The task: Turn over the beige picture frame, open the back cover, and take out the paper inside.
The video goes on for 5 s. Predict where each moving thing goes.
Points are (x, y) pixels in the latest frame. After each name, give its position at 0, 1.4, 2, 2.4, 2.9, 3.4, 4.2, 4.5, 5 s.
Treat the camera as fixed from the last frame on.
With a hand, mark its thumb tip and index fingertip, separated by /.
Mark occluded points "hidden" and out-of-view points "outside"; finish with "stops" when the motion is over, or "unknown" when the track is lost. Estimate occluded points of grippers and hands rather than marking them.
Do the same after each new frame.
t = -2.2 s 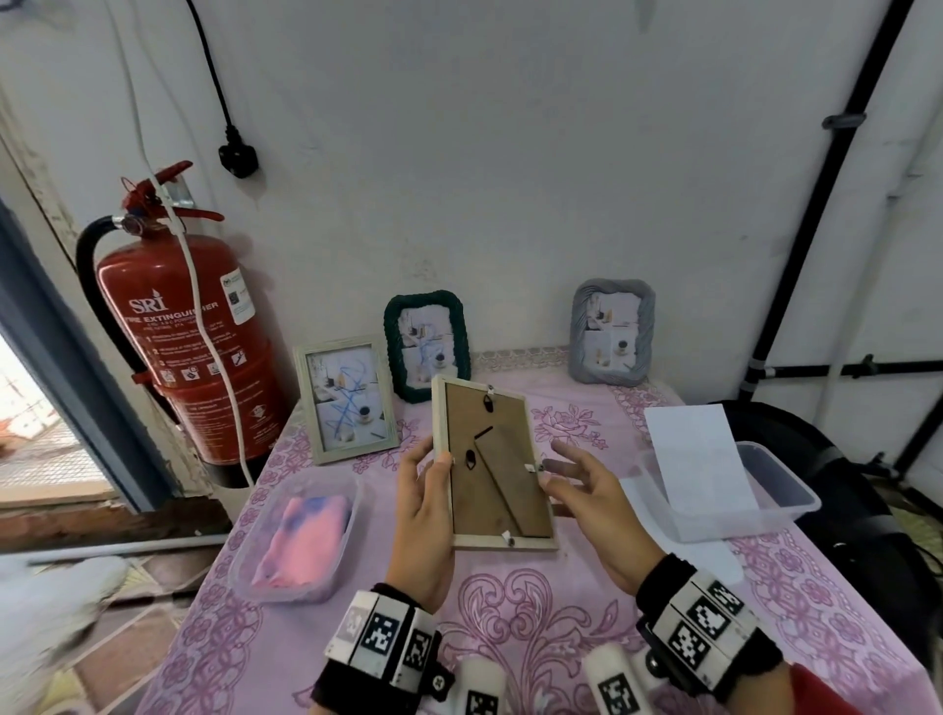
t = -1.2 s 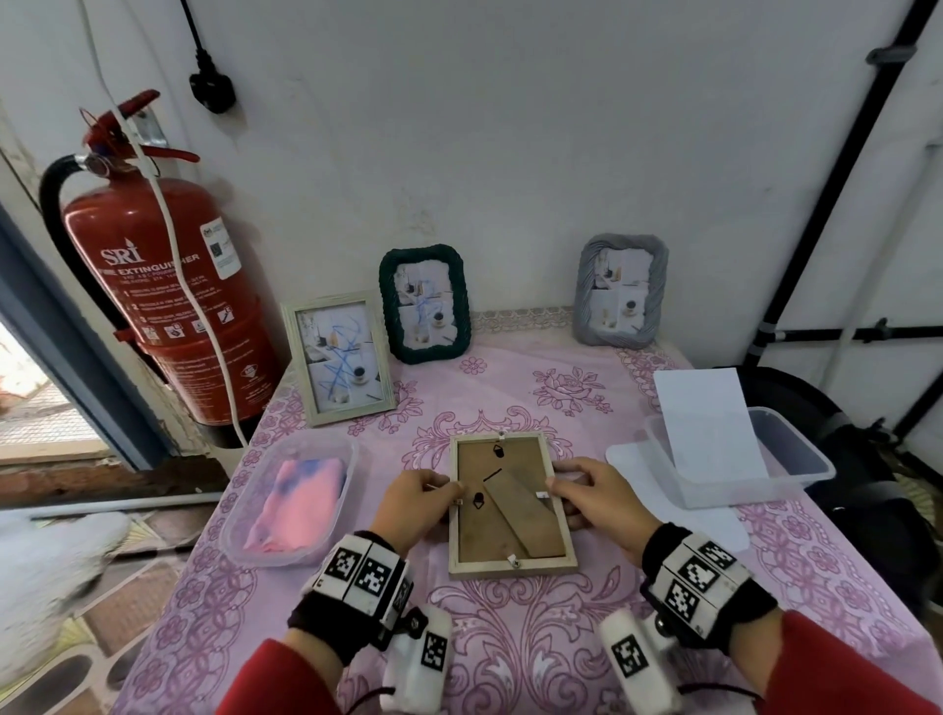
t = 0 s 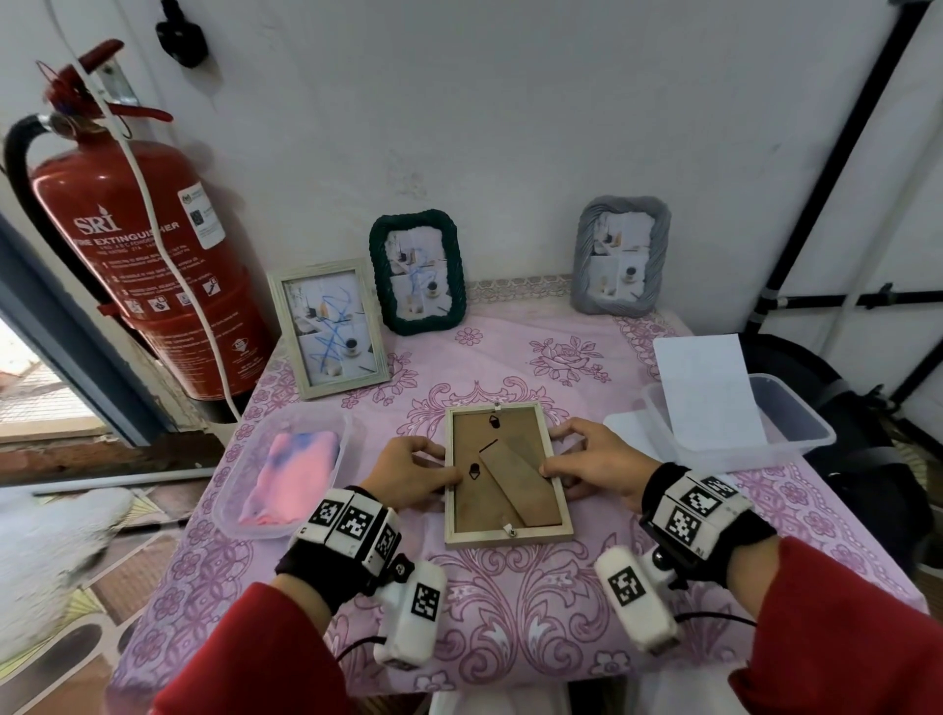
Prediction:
beige picture frame: (504, 473) (507, 473) (507, 472) (508, 472) (505, 472) (504, 472) (517, 477) (518, 472) (535, 471)
brown frame back cover: (504, 470) (504, 469) (504, 468) (504, 467) (502, 471) (501, 474) (508, 465) (458, 456) (431, 476)
left hand: (459, 471)/(445, 459) (498, 553)/(511, 516) (496, 553)/(496, 530) (497, 554)/(496, 532) (500, 516)/(503, 476) (459, 493)/(448, 450) (473, 473)/(464, 441) (424, 462)/(414, 423) (397, 486)/(387, 452)
right hand: (542, 471)/(543, 439) (487, 414)/(507, 407) (506, 413)/(504, 405) (510, 410)/(504, 403) (531, 424)/(510, 395) (486, 483)/(506, 450) (526, 452)/(523, 425) (556, 471)/(560, 435) (569, 465)/(567, 431)

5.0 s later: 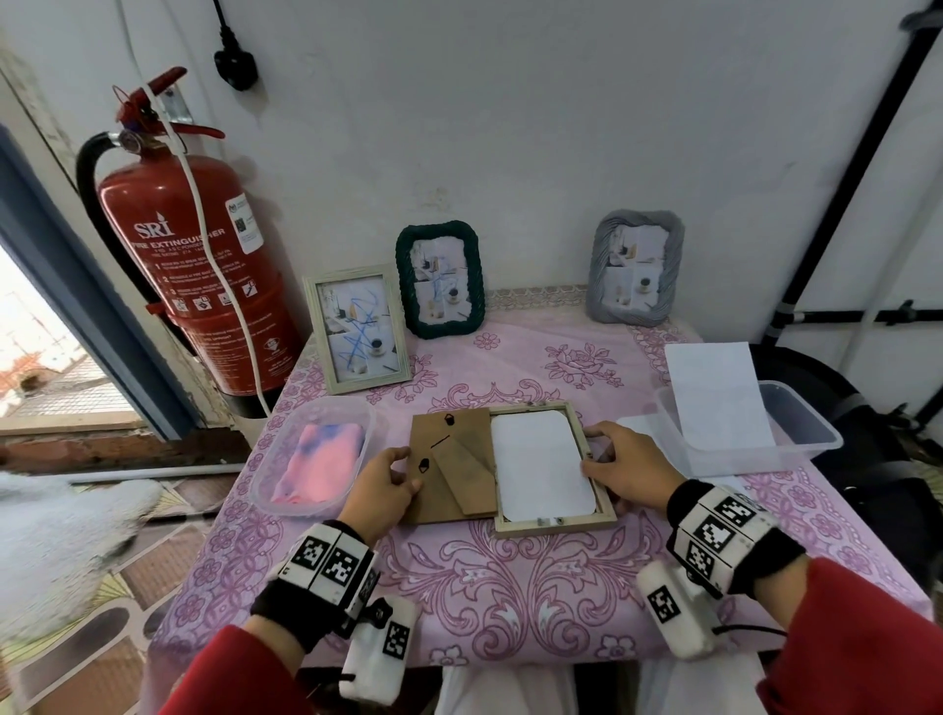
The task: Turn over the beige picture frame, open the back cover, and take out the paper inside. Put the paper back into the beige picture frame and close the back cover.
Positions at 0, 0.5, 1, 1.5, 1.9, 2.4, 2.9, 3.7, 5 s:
brown frame back cover: (449, 466) (453, 464) (430, 468) stops
white paper with rounded corners: (542, 464) (542, 464) (542, 464) (542, 464) (542, 466) (545, 453) (540, 439) (628, 443) (676, 461)
left hand: (417, 476)/(408, 445) (505, 498)/(482, 431) (486, 509)/(458, 444) (525, 463)/(496, 421) (527, 460)/(491, 419) (519, 431)/(521, 387) (510, 446)/(504, 404) (597, 446)/(577, 403) (644, 396)/(648, 382)
right hand: (581, 462)/(580, 431) (582, 463)/(581, 433) (582, 465)/(581, 431) (579, 465)/(580, 432) (578, 466)/(579, 431) (578, 464)/(578, 430) (579, 461)/(583, 436) (710, 458)/(703, 450) (775, 399)/(764, 389)

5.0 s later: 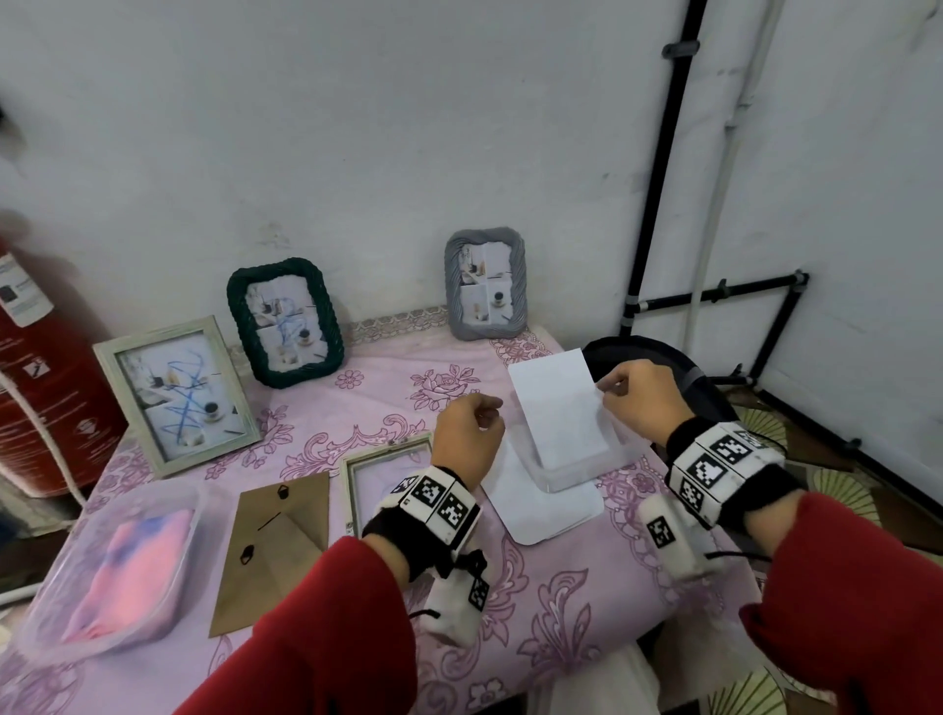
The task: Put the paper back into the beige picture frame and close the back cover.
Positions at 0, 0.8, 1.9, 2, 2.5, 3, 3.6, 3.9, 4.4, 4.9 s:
beige picture frame: (398, 494) (398, 494) (398, 494) (398, 494) (398, 494) (398, 494) (398, 494) (398, 494) (401, 514) (397, 515)
photo print with white back: (560, 408) (566, 404) (475, 354) (457, 372) (391, 463) (392, 496) (395, 507) stops
left hand: (495, 417)/(498, 401) (522, 411)/(510, 395) (427, 362)/(427, 351) (404, 383)/(404, 370) (350, 460)/(349, 432) (373, 521)/(337, 417) (375, 532)/(344, 441) (380, 528)/(346, 450) (378, 524)/(356, 472) (307, 509)/(274, 484)
right hand: (609, 396)/(601, 387) (601, 398)/(601, 378) (520, 342)/(524, 319) (495, 364)/(497, 336) (434, 464)/(428, 375) (434, 492)/(417, 408) (428, 522)/(419, 423) (430, 509)/(421, 425) (428, 505)/(425, 446) (444, 510)/(436, 449)

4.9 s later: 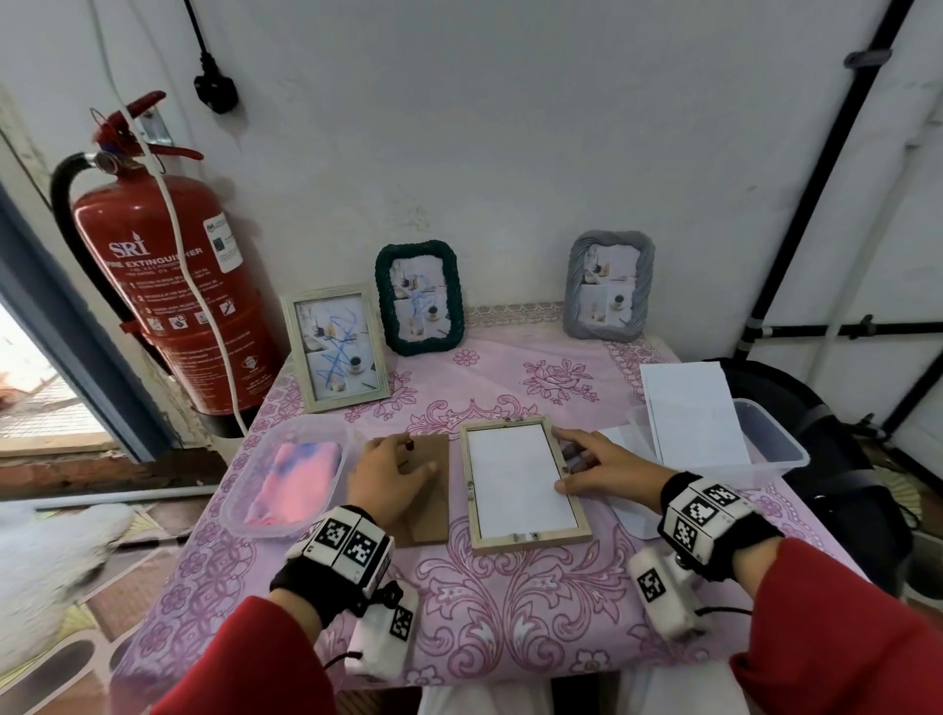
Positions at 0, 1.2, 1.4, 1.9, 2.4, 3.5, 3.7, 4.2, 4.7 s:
brown frame back cover: (408, 489) (443, 461) (447, 414) (500, 460) (526, 485) (524, 478) stops
left hand: (433, 462)/(405, 435) (429, 416)/(429, 398) (421, 381)/(417, 360) (470, 434)/(464, 418) (492, 475)/(488, 459) (498, 501)/(472, 439) (495, 503)/(473, 439) (477, 487)/(473, 444) (484, 483)/(478, 444)

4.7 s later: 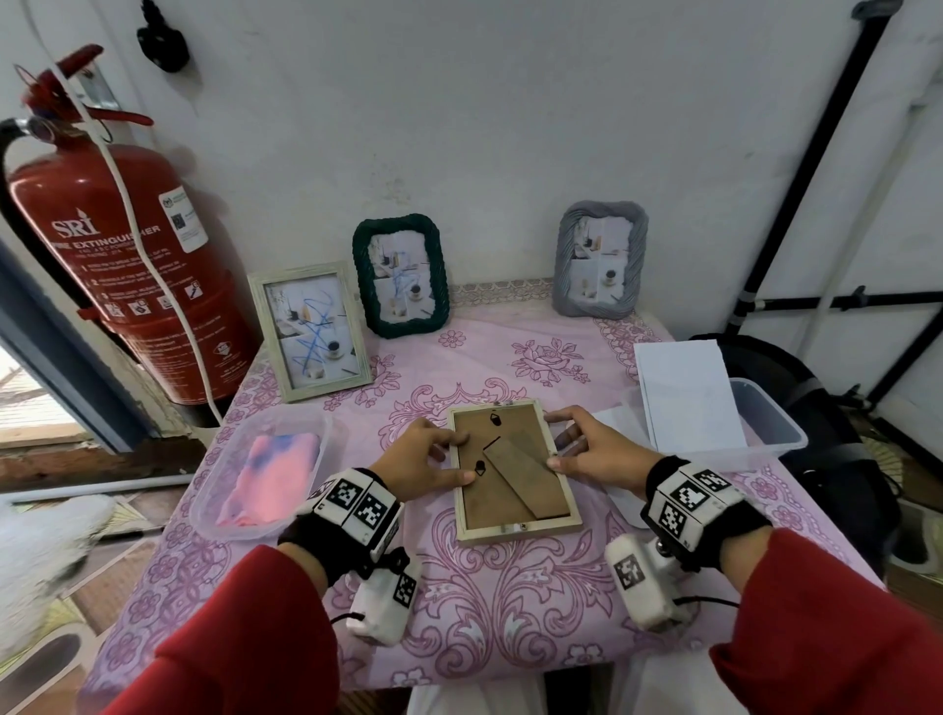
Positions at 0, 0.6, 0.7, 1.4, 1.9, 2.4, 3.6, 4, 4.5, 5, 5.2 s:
left hand: (471, 473)/(464, 431) (479, 478)/(469, 432) (480, 477)/(472, 434) (474, 483)/(467, 435) (477, 477)/(471, 443) (480, 474)/(471, 447) (472, 471)/(471, 447) (474, 473)/(468, 436) (509, 534)/(500, 512) (511, 528)/(502, 513) (513, 518)/(503, 503)
right hand: (549, 461)/(544, 419) (558, 471)/(547, 421) (558, 471)/(547, 421) (562, 469)/(547, 420) (559, 467)/(548, 423) (564, 467)/(537, 445) (540, 459)/(545, 452) (543, 450)/(542, 433) (532, 422)/(514, 390) (531, 426)/(512, 405) (531, 424)/(512, 409)

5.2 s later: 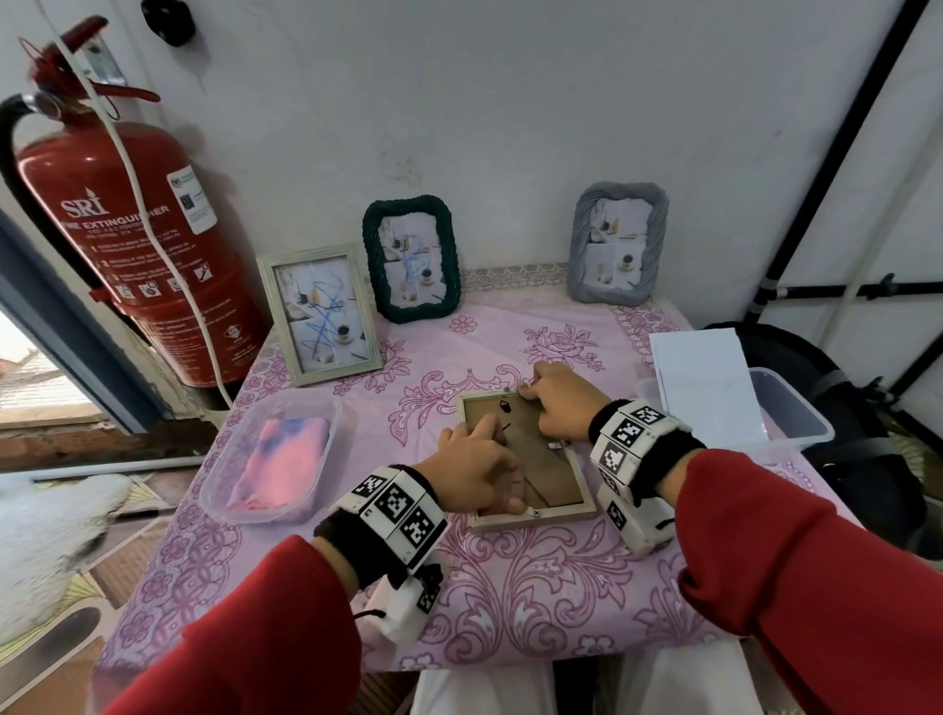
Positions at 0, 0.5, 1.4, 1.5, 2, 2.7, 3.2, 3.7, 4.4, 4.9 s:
beige picture frame: (525, 456) (526, 456) (524, 455) (524, 455) (524, 455) (526, 457) (524, 457) (538, 440) (550, 340) (519, 342)
brown frame back cover: (525, 453) (526, 453) (524, 452) (524, 452) (524, 452) (526, 454) (524, 454) (541, 438) hidden hidden
left hand: (524, 507)/(514, 492) (535, 521)/(510, 491) (529, 533)/(526, 489) (529, 532)/(526, 490) (530, 533)/(525, 487) (495, 463)/(490, 426) (476, 475)/(464, 472) (503, 440)/(488, 403) (558, 403)/(543, 333) (473, 352)/(451, 298)
right hand: (543, 413)/(524, 397) (552, 414)/(527, 390) (547, 414)/(527, 390) (547, 414)/(527, 392) (548, 415)/(520, 393) (560, 409)/(531, 393) (538, 444)/(519, 434) (519, 401)/(506, 373) (546, 296)/(583, 252) (568, 304)/(593, 256)

